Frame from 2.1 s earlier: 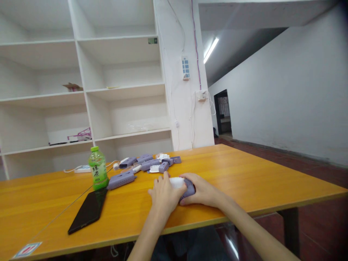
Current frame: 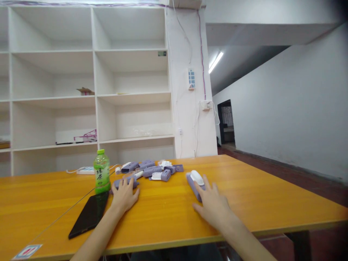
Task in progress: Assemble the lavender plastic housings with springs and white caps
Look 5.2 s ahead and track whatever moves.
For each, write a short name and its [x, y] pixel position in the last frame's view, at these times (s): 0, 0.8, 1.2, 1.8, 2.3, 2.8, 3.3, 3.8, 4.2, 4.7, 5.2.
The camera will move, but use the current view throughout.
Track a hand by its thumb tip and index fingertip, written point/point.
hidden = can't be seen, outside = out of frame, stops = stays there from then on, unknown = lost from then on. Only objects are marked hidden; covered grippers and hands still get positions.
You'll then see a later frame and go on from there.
lavender housing with white cap attached: [196, 184] [200, 164] stops
lavender slotted housing: [124, 184] [152, 205] [158, 200] [178, 194] [177, 194] [175, 195] [183, 190] [191, 196] [190, 192] stops
metal coil spring: hidden hidden hidden hidden [145, 176] [149, 202] [140, 186] [139, 184] [139, 184] hidden hidden
short lavender end cover: [166, 175] [166, 175] [166, 175] [166, 175] [166, 175] [166, 175] [166, 175] [167, 172] [166, 188] [142, 189] [142, 189]
white oval cap: [157, 176] [157, 176] [157, 176] [157, 176] [157, 176] [157, 176] [157, 176] [157, 176] [157, 176] [161, 176] [162, 189]
left hand: [137, 188]/[134, 180] [156, 220]/[158, 199] [158, 212]/[155, 193] [158, 175]/[158, 168] [149, 173]/[152, 170] [144, 209]/[145, 200] [136, 188]/[139, 177] [171, 181]/[169, 175] [162, 192]/[165, 191] [162, 183]/[162, 173] [160, 194]/[166, 188]
right hand: [199, 202]/[195, 181] [195, 174]/[197, 167] [177, 182]/[177, 184] [178, 185]/[178, 182] [177, 185]/[177, 184] [175, 205]/[173, 188] [191, 199]/[179, 186] [200, 196]/[189, 197] [189, 196]/[185, 189] stops

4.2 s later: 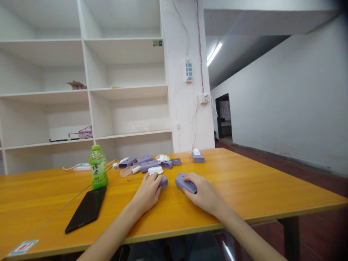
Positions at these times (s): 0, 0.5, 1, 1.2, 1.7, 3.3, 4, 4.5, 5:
short lavender end cover: [163, 182] [139, 184] stops
white oval cap: [156, 170] [158, 171] [159, 183] [147, 180] [148, 177] stops
white cylindrical roller: [136, 170] [136, 170] [136, 170] [136, 170] [136, 170] [138, 167] [139, 158] [166, 183] [166, 187]
left hand: [159, 185]/[162, 185] [159, 177]/[159, 167] [158, 188]/[163, 181] [152, 179]/[153, 176] [168, 177]/[165, 173] [139, 169]/[138, 165] [142, 159]/[140, 157] [171, 186]/[166, 176] [170, 188]/[166, 177]
right hand: [186, 189]/[182, 182] [187, 189]/[182, 182] [188, 189]/[182, 182] [188, 189]/[182, 182] [189, 190]/[188, 175] [189, 190]/[187, 175] [191, 196]/[188, 180] [180, 201]/[184, 176] [176, 191]/[185, 189]

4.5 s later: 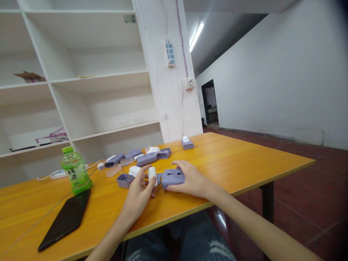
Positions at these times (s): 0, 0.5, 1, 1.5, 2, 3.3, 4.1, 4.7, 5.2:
lavender slotted housing: [173, 178] [171, 176] [165, 180] [165, 184] [164, 185] [166, 185] [165, 186] [166, 186] [166, 183]
white cylindrical roller: [152, 175] [151, 180] [147, 182] [149, 189] [151, 189] [152, 185] [151, 191] [151, 191] [150, 188]
left hand: [157, 178]/[153, 168] [156, 180]/[152, 169] [154, 179]/[147, 176] [154, 179]/[148, 182] [153, 180]/[151, 182] [162, 181]/[156, 180] [168, 194]/[152, 189] [169, 197]/[151, 189] [168, 194]/[154, 180]
right hand: [169, 190]/[172, 165] [163, 182]/[173, 178] [164, 192]/[162, 180] [161, 204]/[159, 174] [159, 203]/[161, 175] [159, 203]/[167, 176] [159, 206]/[163, 177] [161, 208]/[161, 177] [160, 201]/[161, 173]

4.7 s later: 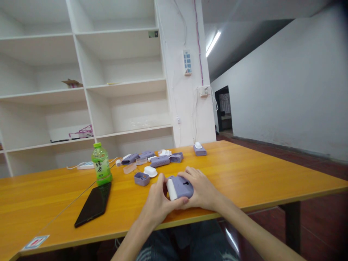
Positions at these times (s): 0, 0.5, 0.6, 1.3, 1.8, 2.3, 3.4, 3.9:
lavender slotted housing: [182, 188] [183, 185] [182, 183] [186, 177] [184, 181] [183, 184] [185, 183] [182, 187]
white cylindrical roller: [172, 189] [171, 186] [171, 185] [175, 177] [173, 181] [171, 183] [173, 182] [171, 187]
translucent plastic cover: [130, 168] [130, 168] [130, 168] [130, 168] [130, 168] [130, 168] [130, 157] [164, 192]
left hand: [186, 198]/[169, 188] [185, 195]/[172, 180] [183, 191]/[170, 172] [170, 176]/[169, 177] [169, 178]/[174, 177] [174, 182]/[175, 174] [138, 158]/[134, 161] [165, 192]/[165, 177]
right hand: [178, 208]/[178, 179] [178, 201]/[178, 175] [176, 201]/[178, 173] [177, 193]/[183, 165] [176, 197]/[180, 169] [177, 196]/[182, 168] [176, 201]/[180, 170] [176, 207]/[176, 173]

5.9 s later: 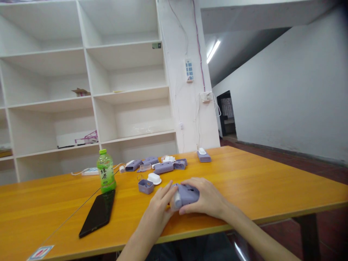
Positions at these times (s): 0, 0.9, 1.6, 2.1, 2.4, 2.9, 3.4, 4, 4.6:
lavender slotted housing: [188, 196] [184, 197] [184, 199] [184, 201] [184, 201] [174, 189] [191, 187] [204, 178] [202, 178]
short lavender end cover: [146, 186] [146, 186] [146, 186] [146, 186] [146, 186] [146, 186] [147, 186] [152, 194] [143, 190]
small flat lavender plate: [171, 189] [171, 189] [171, 189] [171, 189] [171, 189] [171, 189] [171, 189] [183, 187] [173, 202]
white cylindrical roller: [177, 200] [172, 198] [172, 201] [173, 204] [173, 204] [169, 200] [191, 189] [215, 177] [216, 177]
translucent plastic cover: [175, 201] [168, 201] [170, 202] [172, 204] [172, 205] [168, 203] [192, 191] [217, 178] [218, 179]
left hand: [172, 205]/[178, 186] [172, 191]/[172, 188] [173, 193]/[173, 191] [177, 193]/[179, 190] [176, 193]/[180, 190] [173, 187]/[164, 193] [149, 188]/[149, 181] [152, 199]/[151, 197] [144, 194]/[148, 185]
right hand: [181, 216]/[181, 186] [180, 216]/[177, 186] [178, 224]/[176, 188] [178, 227]/[176, 189] [179, 229]/[175, 189] [179, 204]/[175, 186] [194, 188]/[188, 185] [195, 191]/[185, 187] [180, 214]/[171, 209]

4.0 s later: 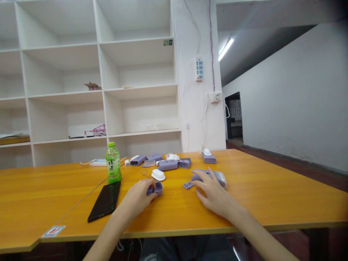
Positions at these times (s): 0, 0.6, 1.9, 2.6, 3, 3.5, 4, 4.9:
metal coil spring: [146, 174] [146, 174] [136, 198] [149, 194] [159, 190] [166, 191] [167, 199] [169, 204]
short lavender end cover: [156, 189] [147, 185] [144, 183] stops
small flat lavender plate: [189, 186] [179, 199] [186, 197] [183, 201] [185, 201] [182, 202] [181, 199] [173, 197]
left hand: [156, 193]/[155, 192] [149, 188]/[152, 180] [147, 163]/[147, 159] [144, 172]/[141, 175] [152, 194]/[150, 187] [165, 192]/[166, 187] [168, 205]/[168, 193] [178, 206]/[172, 207]
right hand: [200, 190]/[190, 186] [184, 211]/[176, 206] [184, 207]/[180, 201] [179, 226]/[177, 199] [183, 209]/[178, 203] [181, 220]/[179, 199] [184, 204]/[176, 205] [178, 204]/[169, 202]

